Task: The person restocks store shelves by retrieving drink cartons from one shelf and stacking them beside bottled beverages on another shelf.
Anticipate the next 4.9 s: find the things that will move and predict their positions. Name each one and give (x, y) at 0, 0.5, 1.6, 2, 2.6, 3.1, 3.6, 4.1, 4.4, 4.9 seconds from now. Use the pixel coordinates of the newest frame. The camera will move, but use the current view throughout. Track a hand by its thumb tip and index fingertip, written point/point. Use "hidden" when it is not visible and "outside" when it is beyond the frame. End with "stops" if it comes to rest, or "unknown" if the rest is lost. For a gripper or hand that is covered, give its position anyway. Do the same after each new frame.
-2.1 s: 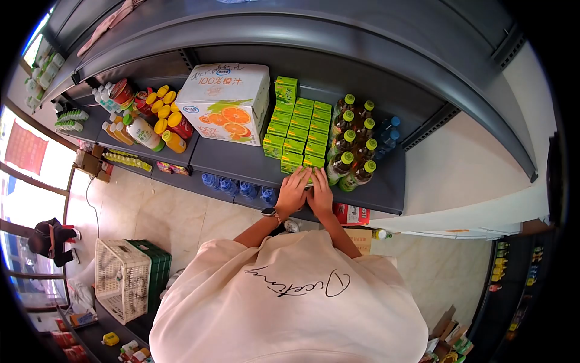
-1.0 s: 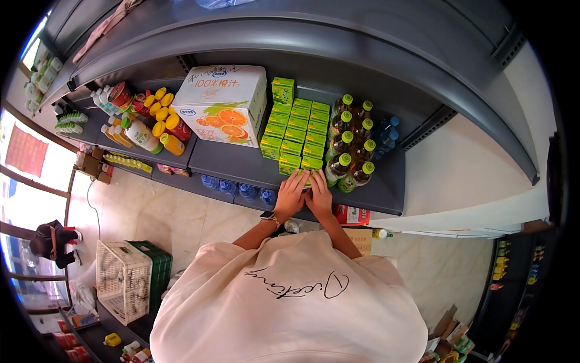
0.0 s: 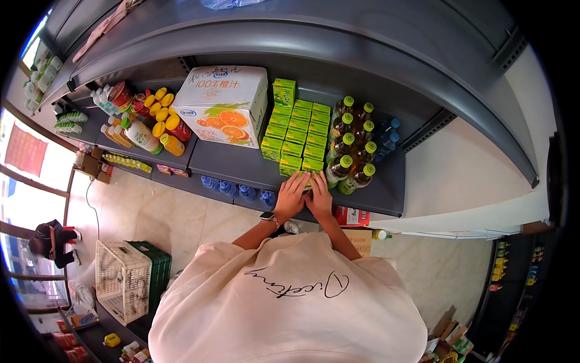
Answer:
green tea drink carton: (308, 181) (310, 183) (289, 241) (298, 293) (384, 359) outside outside outside outside outside
left hand: (303, 192)/(308, 173) (303, 193)/(308, 174) (289, 249)/(285, 220) (294, 292)/(296, 277) (378, 362)/(385, 353) outside outside outside outside unknown
right hand: (310, 190)/(309, 174) (310, 191)/(310, 177) (298, 255)/(302, 238) (304, 304)/(327, 280) outside/(389, 354) outside outside outside outside outside

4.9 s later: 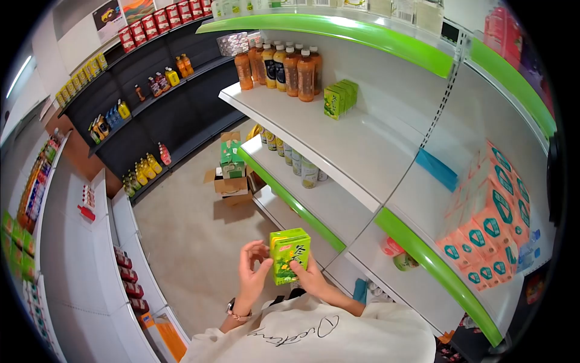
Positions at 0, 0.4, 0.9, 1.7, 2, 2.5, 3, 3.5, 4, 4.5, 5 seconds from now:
green tea drink carton: (290, 256) (300, 153) (313, 108) (325, 106) (323, 106) (330, 112) stops
left hand: (271, 258)/(264, 240) (295, 185)/(287, 159) (313, 123)/(309, 104) (322, 120)/(316, 105) (322, 124)/(316, 106) (335, 170)/(338, 149) outside outside outside outside unknown
right hand: (289, 260)/(292, 245) (309, 170)/(318, 156) (318, 124)/(332, 112) (329, 122)/(343, 117) (324, 130)/(336, 121) (278, 340)/(288, 342) outside outside unknown

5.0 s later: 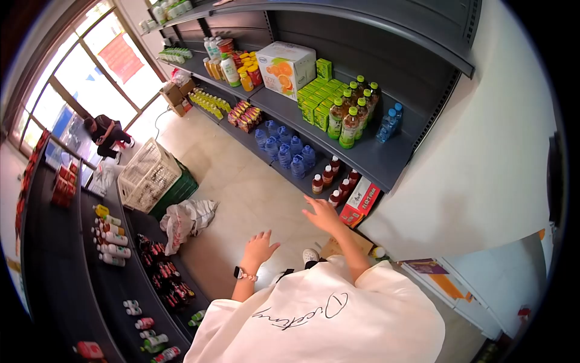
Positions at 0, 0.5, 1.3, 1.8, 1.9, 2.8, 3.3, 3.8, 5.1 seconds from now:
green tea drink carton: (309, 112) (309, 112) (309, 109) (298, 173) (301, 195) (234, 362) outside outside hidden
left hand: (280, 243)/(270, 229) (294, 201)/(291, 186) (299, 122)/(304, 113) (293, 180)/(304, 174) (292, 201)/(305, 194) outside outside outside unknown
right hand: (306, 211)/(307, 195) (316, 183)/(322, 176) (305, 115)/(306, 110) (294, 177)/(309, 177) (292, 198)/(311, 203) (231, 350)/(235, 362) outside outside unknown

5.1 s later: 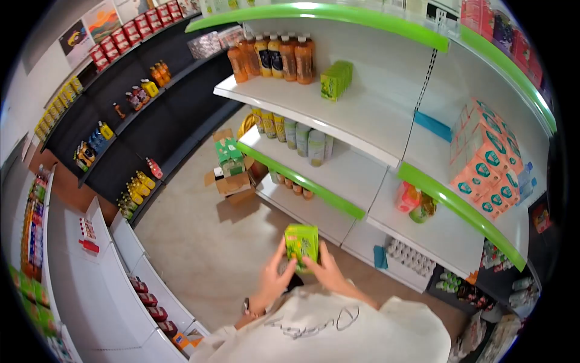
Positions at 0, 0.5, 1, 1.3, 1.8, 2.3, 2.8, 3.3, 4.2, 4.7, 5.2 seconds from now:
green tea drink carton: (302, 248) (268, 204) (281, 151) (312, 102) (327, 97) (329, 97) (329, 98) (330, 99) (330, 99) hidden hidden
left hand: (295, 262)/(285, 239) (254, 210)/(254, 196) (269, 153)/(269, 138) (299, 105)/(299, 88) (320, 104)/(319, 85) (322, 104)/(322, 89) (322, 105)/(322, 89) (321, 105)/(319, 86) (261, 246)/(289, 251) (268, 318)/(289, 325) (302, 346)/(322, 345)
right hand: (304, 256)/(311, 249) (265, 212)/(275, 197) (278, 158)/(293, 140) (307, 108)/(323, 98) (330, 101)/(340, 91) (329, 102)/(342, 90) (328, 102)/(341, 90) (322, 162)/(329, 155) (215, 299)/(213, 313) (234, 334)/(233, 345) (225, 352)/(216, 355)

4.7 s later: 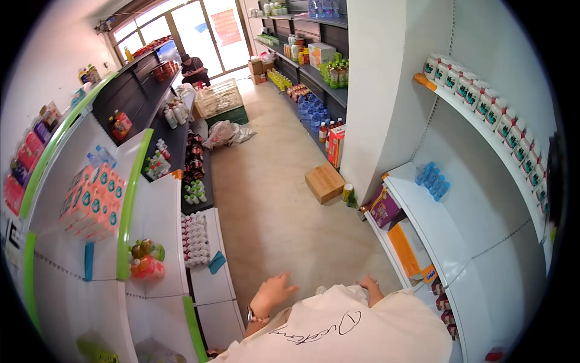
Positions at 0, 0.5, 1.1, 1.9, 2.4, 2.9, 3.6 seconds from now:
left hand: (297, 285)/(286, 269) (289, 243)/(277, 234) (249, 162)/(243, 155) (260, 123)/(257, 122) (279, 129)/(280, 129) (243, 150)/(241, 152) (279, 99)/(280, 101)
right hand: (364, 279)/(371, 267) (382, 261)/(393, 258) (340, 200)/(353, 200) (327, 178)/(335, 183) (316, 143)/(324, 148) (316, 135)/(321, 141) (299, 94)/(302, 92)

